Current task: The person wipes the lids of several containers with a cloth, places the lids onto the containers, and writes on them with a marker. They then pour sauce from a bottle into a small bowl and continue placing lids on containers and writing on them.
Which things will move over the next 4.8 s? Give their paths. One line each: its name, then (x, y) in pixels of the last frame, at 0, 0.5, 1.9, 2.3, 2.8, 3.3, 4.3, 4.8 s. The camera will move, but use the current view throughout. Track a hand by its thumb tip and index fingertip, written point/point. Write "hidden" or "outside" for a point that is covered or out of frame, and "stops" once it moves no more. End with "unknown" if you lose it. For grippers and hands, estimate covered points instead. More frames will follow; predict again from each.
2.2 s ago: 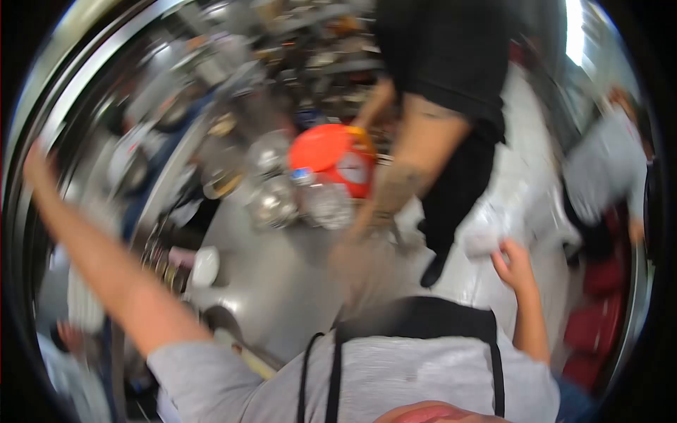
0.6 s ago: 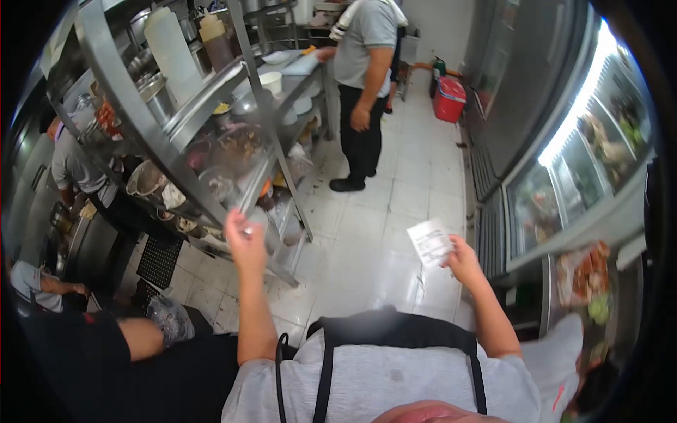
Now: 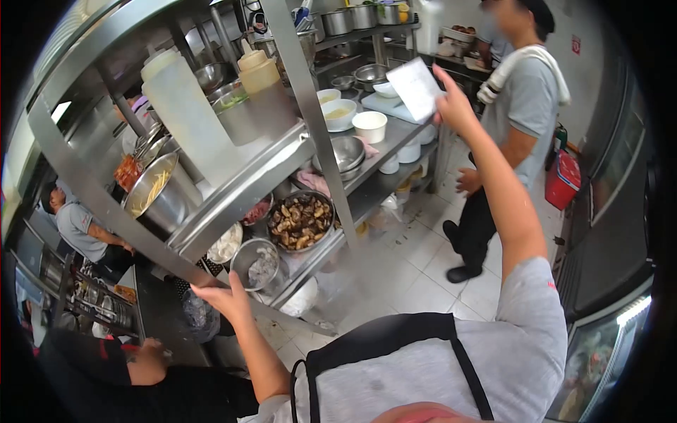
white paper order ticket: (415, 89) outside hidden hidden hidden hidden hidden hidden
left hand: (229, 273)/(190, 280) (225, 285)/(193, 289) outside outside unknown
right hand: (443, 100)/(434, 70) outside unknown

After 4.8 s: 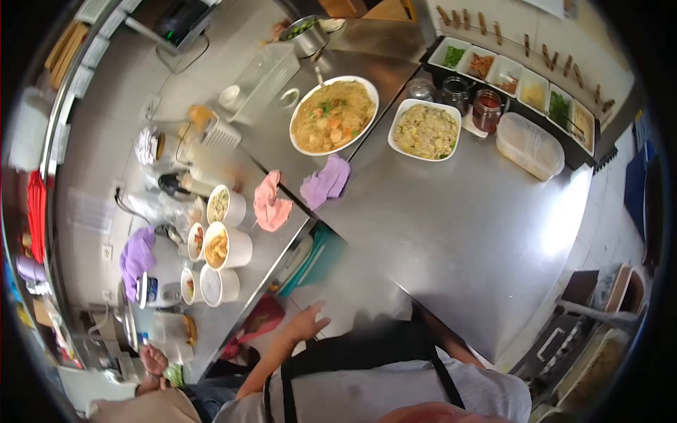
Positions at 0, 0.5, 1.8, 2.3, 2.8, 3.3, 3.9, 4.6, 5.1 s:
white lidded takeout tub: (219, 286) (219, 286) (222, 285) (234, 292) (245, 255) (263, 236) (259, 245) (255, 215) (262, 204)
pink cloth: (272, 202) (272, 202) (272, 202) (266, 203) (271, 179) (316, 213) (266, 230) (262, 197) (286, 242)
stack of clear plastic lids: hidden (357, 216) (297, 156) stops
left hand: (328, 321)/(322, 302) (266, 324)/(257, 310) (199, 288)/(205, 287) (206, 296)/(215, 291) (214, 276)/(234, 267) (226, 258)/(254, 247) (215, 261)/(245, 243) (224, 235)/(249, 220) (235, 229)/(251, 217)
right hand: (410, 318)/(414, 314) (334, 234)/(339, 213) (187, 276)/(184, 272) (254, 225)/(254, 216) (253, 175)/(252, 174) (301, 213)/(303, 206) (259, 228)/(255, 221) (251, 220)/(244, 209) (271, 205)/(273, 195)

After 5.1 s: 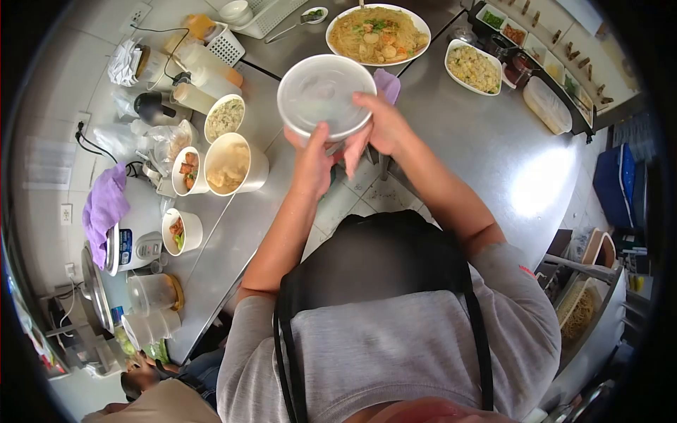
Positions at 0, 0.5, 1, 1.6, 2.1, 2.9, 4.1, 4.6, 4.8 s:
white lidded takeout tub: (326, 99) (318, 95) (340, 98) (352, 118) (186, 195) (179, 288) stops
pink cloth: (357, 146) (367, 57) (386, 73) (484, 111) (488, 125) stops
stack of clear plastic lids: (313, 75) (313, 75) (313, 75) (313, 75) (313, 75) (320, 79) (300, 87) (310, 73) (307, 71)
white tub of meat and bok choy: (181, 232) (181, 232) (181, 232) (181, 232) (175, 232) (164, 233) (265, 183) (253, 128) (234, 116)
left hand: (308, 119)/(316, 112) (295, 98)/(324, 92) (317, 106)/(349, 93) (325, 137)/(339, 128) (165, 237)/(183, 203) (182, 261)/(178, 255) (277, 204)/(266, 188) (280, 156)/(267, 153) (281, 159)/(266, 153)
right hand: (362, 93)/(350, 88) (352, 100)/(348, 90) (369, 90)/(368, 83) (489, 89)/(489, 83) (384, 107)/(380, 93) (275, 112)/(281, 97) (293, 147)/(299, 139) (323, 93)/(324, 89) (317, 93)/(311, 79)

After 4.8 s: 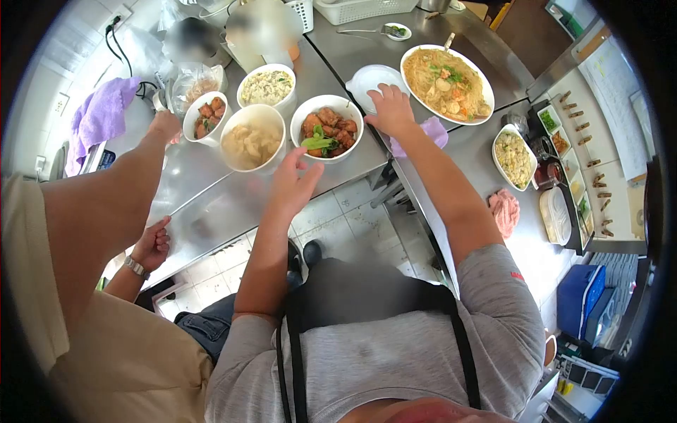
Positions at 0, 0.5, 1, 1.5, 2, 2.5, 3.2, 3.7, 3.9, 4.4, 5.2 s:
stack of clear plastic lids: (376, 86) (378, 83) (364, 79) (366, 81) (360, 77) (361, 67) (335, 49) (340, 72) stops
clear round plastic lid: hidden hidden hidden hidden hidden hidden (378, 85) (381, 67) (392, 84) (366, 104) (413, 117)
left hand: (317, 163)/(302, 148) (315, 83)/(313, 82) (339, 65)/(348, 79) (341, 74)/(349, 80) (356, 89)/(354, 92) (367, 94)/(357, 91) (316, 61)/(316, 57) (389, 88)/(371, 78) (382, 86)/(373, 77) (308, 81)/(298, 74) (347, 101)/(344, 99)
right hand: (373, 111)/(374, 95) (371, 100)/(367, 87) (391, 106)/(389, 87) (394, 105)/(391, 86) (378, 108)/(381, 92) (380, 90)/(383, 88) (400, 92)/(405, 94) (394, 95)/(400, 97) (410, 95)/(414, 96) (407, 89)/(404, 88) (405, 108)/(385, 110)

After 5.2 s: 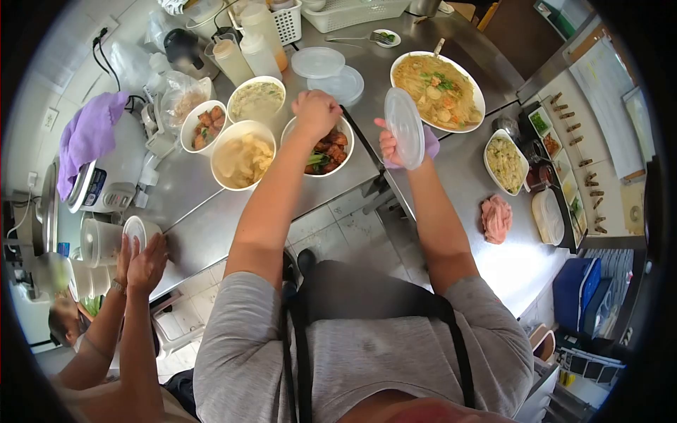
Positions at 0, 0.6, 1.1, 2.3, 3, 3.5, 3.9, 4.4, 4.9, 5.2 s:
white tub of meat and bok choy: (323, 148) (311, 147) (335, 136) (343, 138) (346, 143) (349, 142) (297, 81) (156, 246) stops
white tub of fried meat pieces: (205, 127) (205, 127) (205, 127) (205, 127) (205, 127) (205, 127) (205, 127) (212, 127) (191, 100) (306, 128)
clear round plastic lid: (404, 128) (324, 138) (344, 133) (348, 141) (350, 145) (354, 141) (309, 78) (98, 201) stops
left hand: (338, 114)/(335, 113) (294, 172)/(297, 166) (306, 200)/(307, 207) (314, 109)/(315, 108) (313, 112)/(321, 112) (311, 110)/(308, 105) (201, 109)/(214, 108) (194, 152)/(192, 151) (163, 129)/(170, 121) (259, 137)/(269, 131)
right hand: (396, 119)/(376, 122) (322, 110)/(333, 107) (356, 103)/(364, 102) (346, 103)/(345, 103) (335, 106)/(336, 109) (337, 100)/(337, 100) (276, 29)/(284, 31) (312, 76)/(316, 77) (313, 79)/(318, 72) (331, 66)/(333, 65)

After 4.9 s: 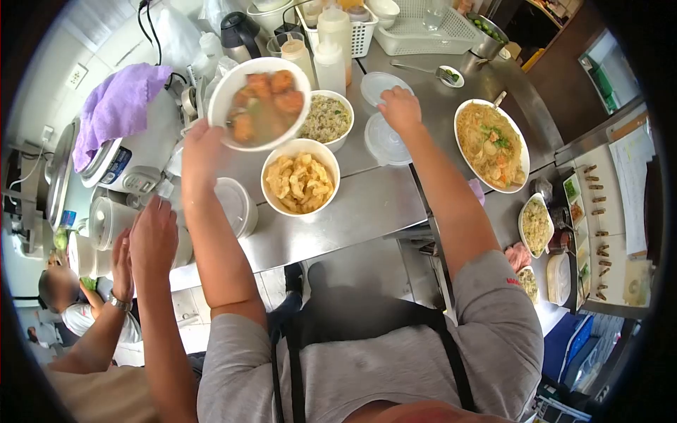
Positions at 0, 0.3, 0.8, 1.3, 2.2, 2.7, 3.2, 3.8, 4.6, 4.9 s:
white tub of fried meat pieces: (259, 105) (392, 176) (410, 170) (420, 173) (400, 195) (395, 197) (399, 208) (394, 211) (403, 212) (302, 122)
clear round plastic lid: (385, 90) (389, 84) (414, 95) (372, 90) (396, 190) (392, 188) (397, 199) (391, 205) (400, 205) (294, 108)
clear round plastic lid: hidden hidden hidden (441, 82) (424, 110) stops
left hand: (220, 131)/(229, 122) (340, 173)/(349, 167) (382, 162)/(368, 157) (372, 127)/(371, 128) (376, 172)/(373, 159) (364, 183)/(364, 173) (376, 182)/(371, 177) (387, 176)/(382, 174) (385, 179)/(381, 178) (243, 116)/(246, 115)
right hand: (382, 107)/(388, 101) (402, 97)/(402, 96) (440, 133)/(443, 129) (455, 125)/(458, 122) (426, 177)/(430, 168) (423, 180)/(429, 167) (414, 178)/(414, 170) (404, 175)/(404, 173) (414, 154)/(411, 155) (400, 156)/(398, 146)

